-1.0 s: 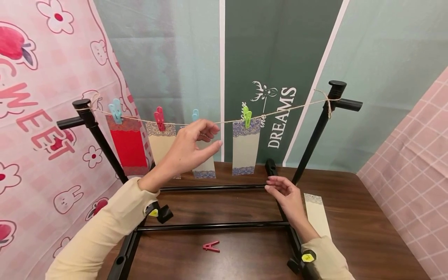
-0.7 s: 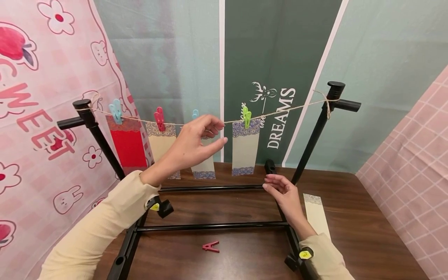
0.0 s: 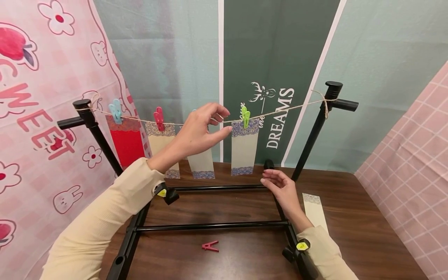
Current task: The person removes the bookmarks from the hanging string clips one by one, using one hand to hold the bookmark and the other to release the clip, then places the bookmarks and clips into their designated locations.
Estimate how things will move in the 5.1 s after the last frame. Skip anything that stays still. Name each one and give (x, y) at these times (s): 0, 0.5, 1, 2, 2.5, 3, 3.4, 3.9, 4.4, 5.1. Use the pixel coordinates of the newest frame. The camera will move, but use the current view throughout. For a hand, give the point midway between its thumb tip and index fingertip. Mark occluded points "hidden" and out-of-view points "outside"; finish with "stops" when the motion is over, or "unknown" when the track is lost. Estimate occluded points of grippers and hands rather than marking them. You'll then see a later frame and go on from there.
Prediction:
left hand: (233, 122) (239, 116) (244, 113) (249, 113) (251, 113) (251, 113) (251, 113) (251, 112) (251, 111) (249, 108)
right hand: (269, 177) (267, 176) (262, 175) (257, 173) (256, 173) (255, 174) (256, 174) stops

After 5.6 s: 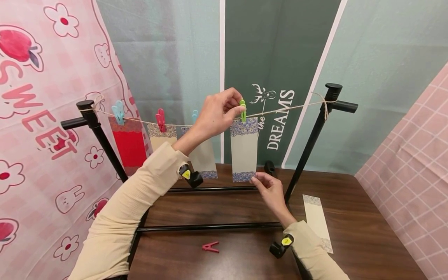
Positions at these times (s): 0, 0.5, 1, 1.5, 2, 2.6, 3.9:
green clothespin: (243, 110) (241, 108) (242, 110) (237, 114) (230, 117) (226, 123) (216, 141)
pale green bookmark with blue patterned ends: (244, 150) (245, 152) (248, 153) (250, 153) (247, 155) (248, 157) (258, 163)
left hand: (248, 105) (246, 102) (248, 105) (244, 111) (239, 118) (234, 125) (224, 142)
right hand: (257, 179) (257, 181) (260, 182) (262, 184) (262, 186) (264, 188) (276, 193)

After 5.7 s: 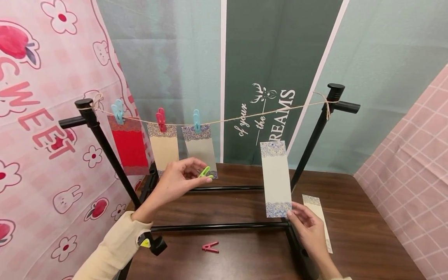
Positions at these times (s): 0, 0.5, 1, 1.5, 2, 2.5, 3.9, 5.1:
green clothespin: (205, 173) (202, 180) (199, 189) (197, 197) (192, 208) (191, 215) (191, 231) (193, 240)
pale green bookmark with blue patterned ends: (276, 179) (281, 187) (286, 192) (291, 198) (295, 202) (302, 206) (320, 217) (324, 218)
left hand: (211, 176) (209, 184) (207, 193) (205, 201) (201, 212) (201, 218) (200, 236) (202, 246)
right hand: (296, 212) (301, 220) (307, 225) (310, 232) (314, 237) (321, 240) (339, 248) (340, 247)

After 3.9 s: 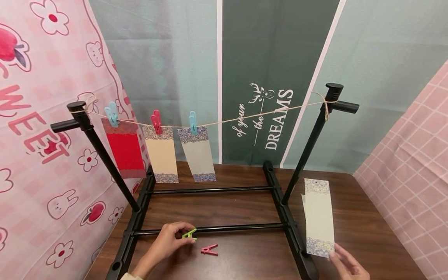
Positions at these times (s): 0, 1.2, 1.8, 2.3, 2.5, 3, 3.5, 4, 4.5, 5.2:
green clothespin: (189, 234) (191, 244) (192, 243) (193, 245) (193, 247) (194, 247) stops
pale green bookmark with blue patterned ends: (319, 218) (322, 219) (320, 219) (321, 222) (318, 223) stops
left hand: (199, 239) (200, 249) (201, 250) (203, 251) (203, 252) (204, 253) (204, 254) (202, 252) (201, 253) (196, 247)

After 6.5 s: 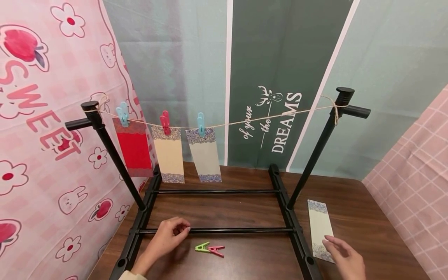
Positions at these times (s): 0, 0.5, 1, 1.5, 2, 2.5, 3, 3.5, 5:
left hand: (193, 232) (190, 226) (189, 222) (188, 215) (187, 209) (187, 207) (189, 204) (186, 195) (182, 170)
right hand: (332, 242) (321, 235) (312, 230) (303, 223) (292, 219) (281, 216) (273, 214) (267, 209) (253, 202)

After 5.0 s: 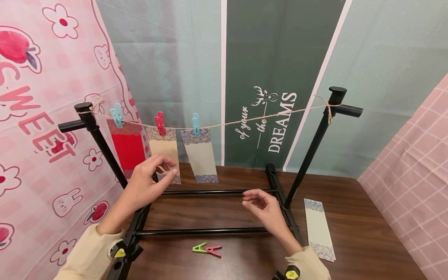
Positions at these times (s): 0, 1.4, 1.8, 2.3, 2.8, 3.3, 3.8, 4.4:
left hand: (177, 171) (179, 149) (179, 141) (180, 133) (184, 126) (191, 119) (197, 118) (199, 121)
right hand: (249, 201) (240, 195) (238, 191) (236, 188) (232, 187) (230, 184) (227, 183) (223, 182)

